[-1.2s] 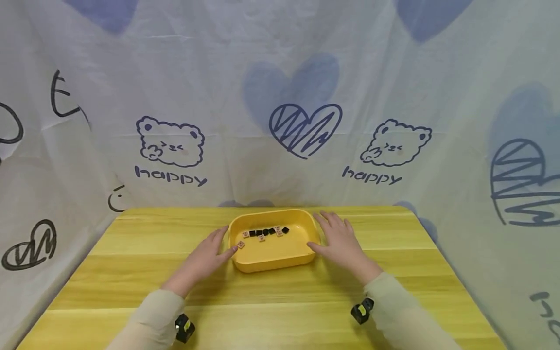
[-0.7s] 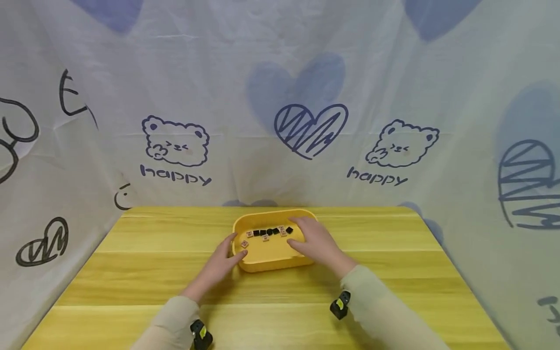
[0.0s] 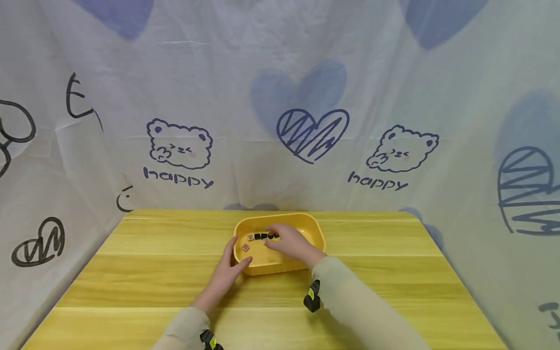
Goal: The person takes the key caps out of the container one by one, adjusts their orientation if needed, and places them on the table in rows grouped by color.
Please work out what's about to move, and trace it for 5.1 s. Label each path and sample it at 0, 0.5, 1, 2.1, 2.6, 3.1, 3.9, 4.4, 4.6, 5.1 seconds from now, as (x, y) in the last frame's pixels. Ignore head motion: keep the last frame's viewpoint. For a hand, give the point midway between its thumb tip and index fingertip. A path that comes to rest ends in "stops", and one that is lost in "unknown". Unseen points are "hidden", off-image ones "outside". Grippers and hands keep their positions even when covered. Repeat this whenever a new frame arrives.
pink keycap: (245, 248) (245, 248) (245, 248) (265, 256) (275, 249) (286, 243) (287, 254) (284, 270) (281, 277) (283, 285)
right hand: (263, 233) (251, 238) (245, 244) (265, 256) (270, 247) (276, 239) (282, 250) (282, 265) (280, 272) (280, 280)

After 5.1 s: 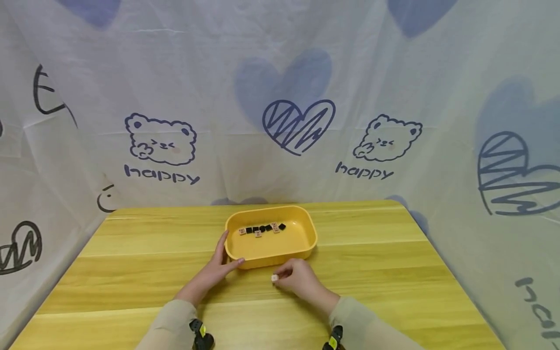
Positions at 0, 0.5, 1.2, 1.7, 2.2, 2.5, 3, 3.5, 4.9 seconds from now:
pink keycap: (258, 233) (258, 233) (258, 233) (258, 233) (258, 233) (258, 233) (258, 233) (258, 236) (284, 236)
right hand: (271, 274) (272, 277) (279, 270) (276, 243) (273, 233) (264, 230) (256, 230) (256, 237) (279, 236)

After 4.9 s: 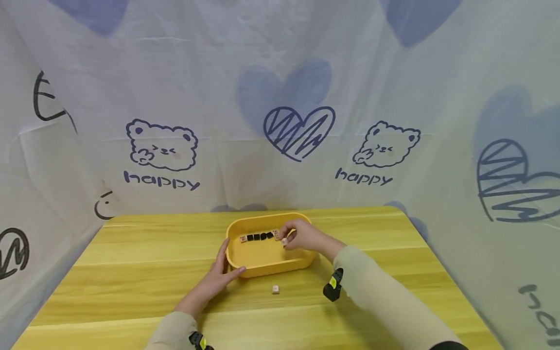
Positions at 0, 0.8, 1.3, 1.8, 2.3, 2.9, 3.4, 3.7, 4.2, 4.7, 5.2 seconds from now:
pink keycap: (285, 241) (286, 272) (285, 286) stops
right hand: (280, 242) (283, 268) (283, 283) (281, 284) (281, 284) (283, 273) (281, 241) (277, 237) (275, 230) (273, 233) (278, 237)

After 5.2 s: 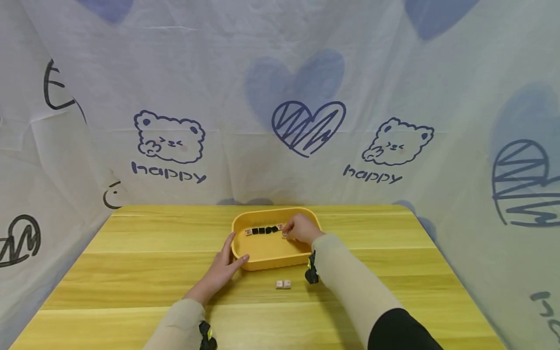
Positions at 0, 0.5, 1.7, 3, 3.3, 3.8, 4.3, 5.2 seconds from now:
pink keycap: (285, 235) (286, 239) (300, 242) (297, 282) stops
right hand: (283, 233) (281, 236) (296, 241) (294, 279) (297, 280) (294, 281) (294, 280) (292, 261)

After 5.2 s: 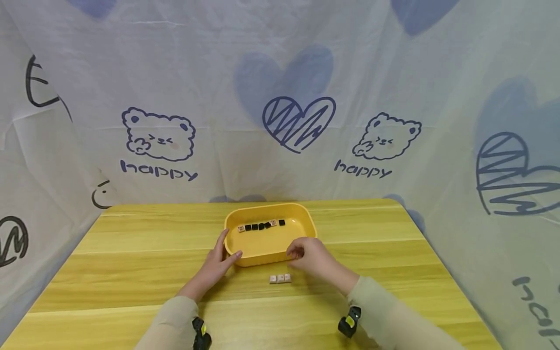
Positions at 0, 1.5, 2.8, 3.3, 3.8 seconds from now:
pink keycap: (273, 224) (273, 224) (284, 235) (292, 235) (295, 240)
right hand: (285, 256) (269, 226) (280, 235) (286, 235) (290, 240)

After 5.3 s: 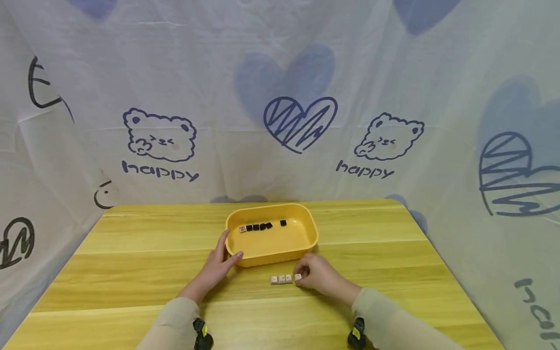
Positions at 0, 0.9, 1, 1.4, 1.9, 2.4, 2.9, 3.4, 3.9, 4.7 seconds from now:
pink keycap: (242, 228) (242, 228) (242, 228) (242, 228) (242, 228) (242, 228) (242, 228) (242, 228) (242, 228) (246, 240)
right hand: (292, 274) (290, 275) (290, 274) (290, 274) (293, 273) (281, 251) (261, 237) (248, 228) (240, 230) (244, 241)

